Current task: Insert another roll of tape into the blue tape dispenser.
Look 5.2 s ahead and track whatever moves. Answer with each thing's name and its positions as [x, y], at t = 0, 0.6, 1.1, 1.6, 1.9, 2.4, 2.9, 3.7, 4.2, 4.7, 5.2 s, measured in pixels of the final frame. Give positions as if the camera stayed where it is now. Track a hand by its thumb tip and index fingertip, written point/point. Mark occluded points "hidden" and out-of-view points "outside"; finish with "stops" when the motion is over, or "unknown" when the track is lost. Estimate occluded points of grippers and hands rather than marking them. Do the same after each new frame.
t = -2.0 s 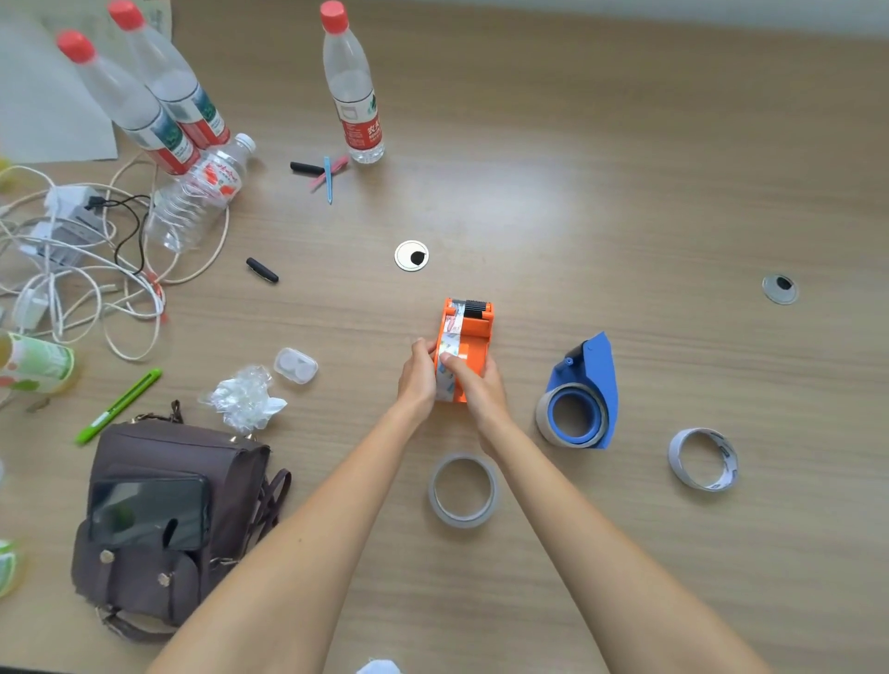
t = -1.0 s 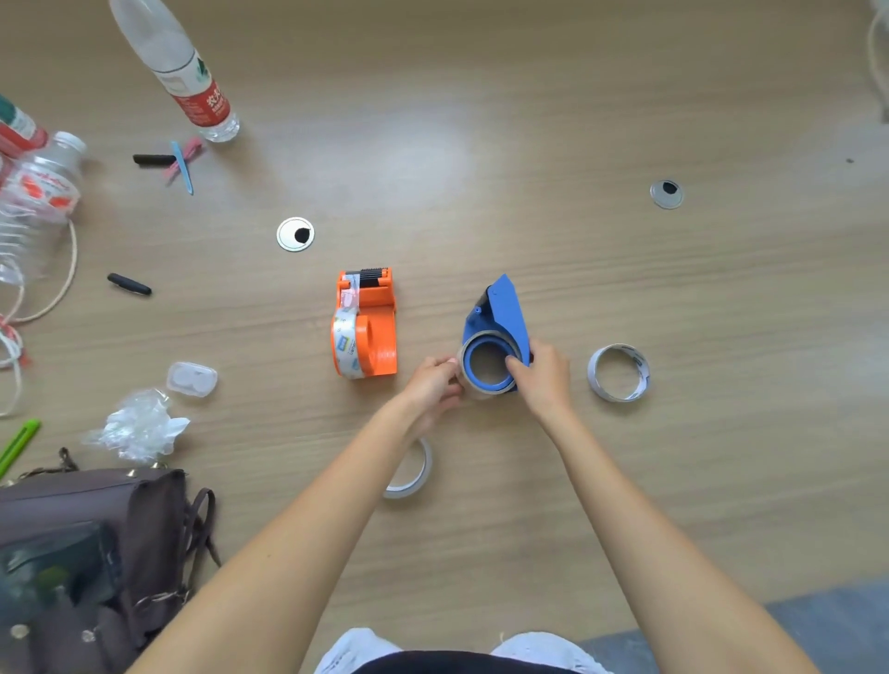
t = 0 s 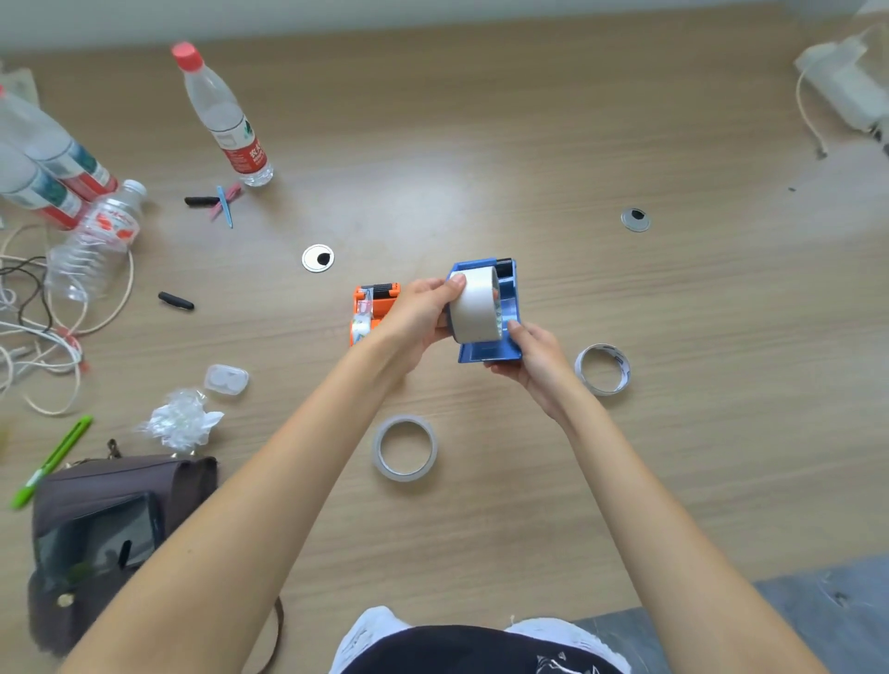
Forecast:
blue tape dispenser: [490, 313] [490, 346] [478, 356] [465, 337] [467, 339] [423, 360] [407, 410] [428, 485] [433, 497] [447, 471] [452, 506]
wide tape roll: [475, 304] [480, 321] [503, 317] [572, 296] [568, 289] [576, 297] stops
narrow clear tape roll: [404, 449] [404, 449] [404, 449] [404, 449] [404, 449] [404, 449] [412, 459] [531, 431] [439, 434] [438, 448] [437, 464]
left hand: [464, 278]/[478, 292] [473, 284]/[480, 299] [452, 278]/[469, 310] [434, 277]/[440, 298] [436, 280]/[456, 306] [396, 309]/[398, 314] [381, 356]/[398, 366] [401, 441]/[422, 443] [402, 415]/[443, 423] [421, 430]/[439, 426] [426, 427]/[454, 443]
right hand: [508, 324]/[489, 327] [506, 315]/[527, 279] [507, 342]/[516, 289] [564, 315]/[589, 276] [557, 312]/[583, 266] [438, 420]/[457, 426] [443, 455]/[444, 445] [547, 446]/[548, 429] [455, 438]/[440, 421] [448, 434]/[432, 441] [434, 419]/[437, 441]

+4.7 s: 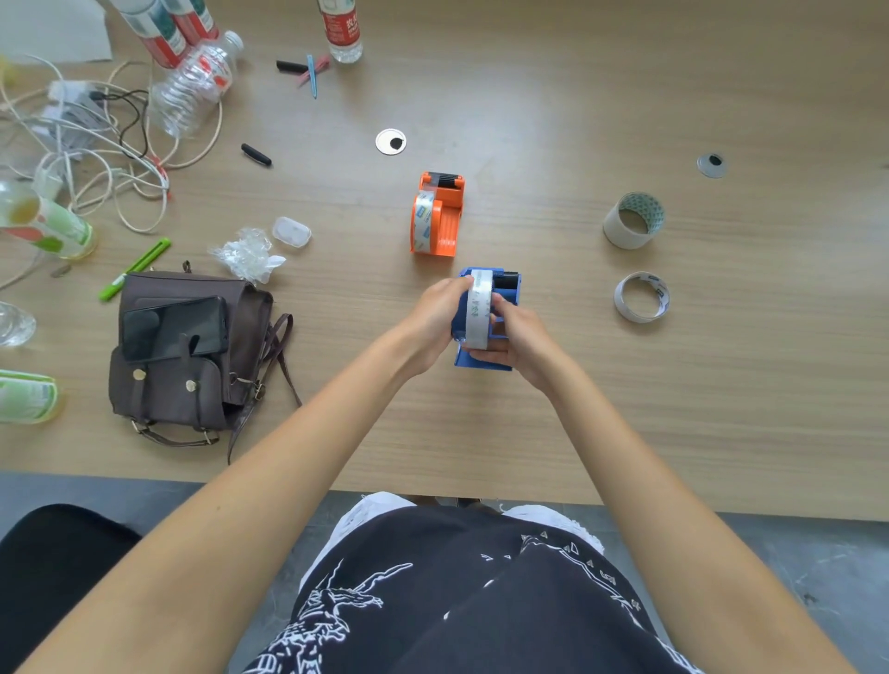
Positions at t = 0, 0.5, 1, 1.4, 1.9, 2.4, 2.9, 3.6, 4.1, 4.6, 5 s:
blue tape dispenser: [488, 317] [488, 342] [489, 339] [488, 331] [495, 333] [493, 334] [491, 330] [493, 318] [485, 312] [488, 305] [491, 301]
narrow clear tape roll: [479, 308] [478, 314] [481, 317] [475, 306] [481, 308] [480, 308] [483, 304] [489, 294] [480, 288] [474, 283] [475, 280]
left hand: [471, 282]/[484, 289] [477, 277]/[497, 299] [502, 292]/[512, 302] [497, 270]/[508, 294] [501, 272]/[510, 297] [501, 275]/[514, 296] [503, 285]/[516, 293] [512, 294]/[521, 279] [505, 280]/[516, 278] [497, 266]/[510, 273] [493, 257]/[502, 266]
right hand: [490, 300]/[472, 309] [484, 273]/[480, 300] [500, 284]/[495, 289] [492, 265]/[493, 284] [488, 260]/[489, 277] [488, 260]/[490, 276] [492, 259]/[498, 276] [491, 250]/[486, 256] [484, 255]/[481, 247] [485, 243]/[485, 243] [508, 227]/[505, 241]

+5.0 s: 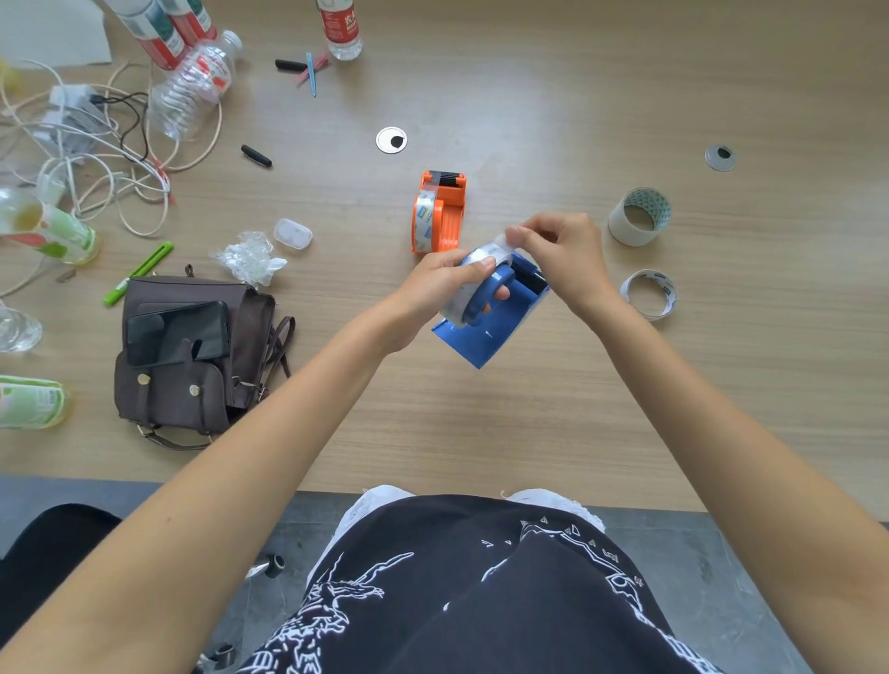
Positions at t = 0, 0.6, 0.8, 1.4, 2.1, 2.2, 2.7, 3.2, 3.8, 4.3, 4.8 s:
blue tape dispenser: [492, 304] [487, 309] [483, 303] [477, 306] [471, 311] [467, 311] [477, 294] [468, 281] [468, 291] [476, 302] [475, 306]
narrow clear tape roll: [475, 283] [452, 292] [448, 290] [440, 300] [429, 303] [426, 306] [433, 297] [431, 285] [427, 295] [431, 304] [434, 311]
left hand: [493, 260]/[503, 269] [461, 263]/[474, 277] [455, 248]/[466, 268] [455, 253]/[468, 281] [434, 264]/[454, 285] [430, 266]/[452, 285] [441, 253]/[459, 270] [435, 240]/[461, 259] [435, 251]/[455, 270] [445, 266]/[461, 283] [453, 275]/[468, 285]
right hand: [509, 229]/[506, 243] [516, 243]/[525, 264] [518, 240]/[523, 263] [522, 232]/[529, 259] [560, 227]/[548, 237] [557, 232]/[541, 241] [553, 208]/[544, 229] [537, 220]/[512, 214] [553, 212]/[531, 201] [552, 207]/[541, 220] [557, 211]/[551, 224]

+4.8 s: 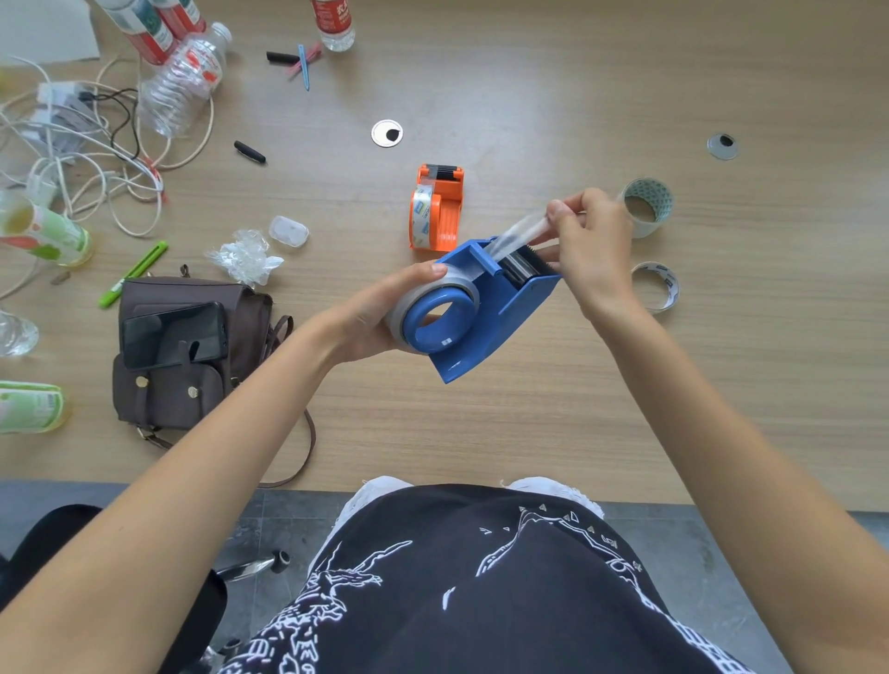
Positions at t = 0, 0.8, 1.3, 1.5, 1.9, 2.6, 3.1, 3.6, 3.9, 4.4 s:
blue tape dispenser: [475, 304] [469, 317] [464, 304] [463, 300] [486, 277] [480, 268] [476, 267] [462, 272] stops
narrow clear tape roll: [433, 310] [424, 327] [422, 320] [420, 318] [438, 309] [438, 302] [438, 297] [428, 301] [428, 301] [436, 298]
left hand: [452, 273]/[467, 283] [440, 296]/[453, 314] [439, 288]/[458, 302] [434, 286]/[455, 298] [457, 286]/[478, 275] [458, 271]/[473, 270] [458, 276]/[465, 258] [449, 286]/[443, 245] [444, 292]/[439, 248] [451, 294]/[446, 242]
right hand: [558, 205]/[551, 219] [559, 203]/[551, 219] [545, 232]/[537, 238] [540, 232]/[543, 218] [530, 215]/[537, 209] [510, 202]/[505, 203] [495, 204]/[502, 194] [480, 212]/[497, 202] [484, 207]/[482, 211] [493, 215]/[491, 216]

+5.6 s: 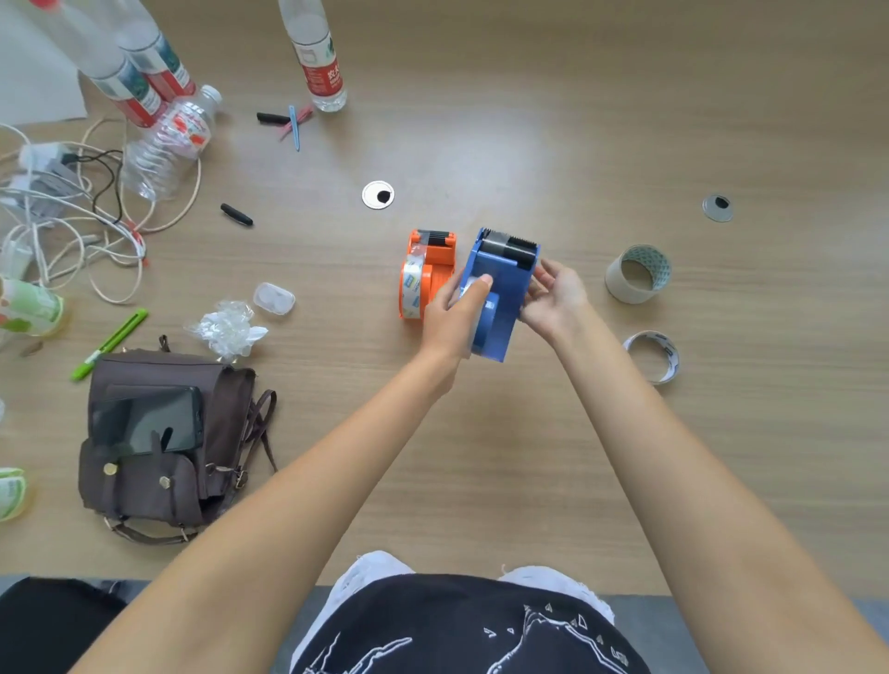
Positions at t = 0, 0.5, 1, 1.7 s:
blue tape dispenser: [496, 292] [513, 253] [510, 263] [509, 263]
narrow clear tape roll: [469, 308] [502, 271] [503, 278] [507, 271]
left hand: [488, 282]/[484, 273] [482, 216]/[503, 240] [482, 233]/[505, 261] [433, 287]/[388, 262]
right hand: [533, 269]/[524, 268] [503, 224]/[506, 245] [510, 242]/[524, 254] [476, 264]/[531, 247]

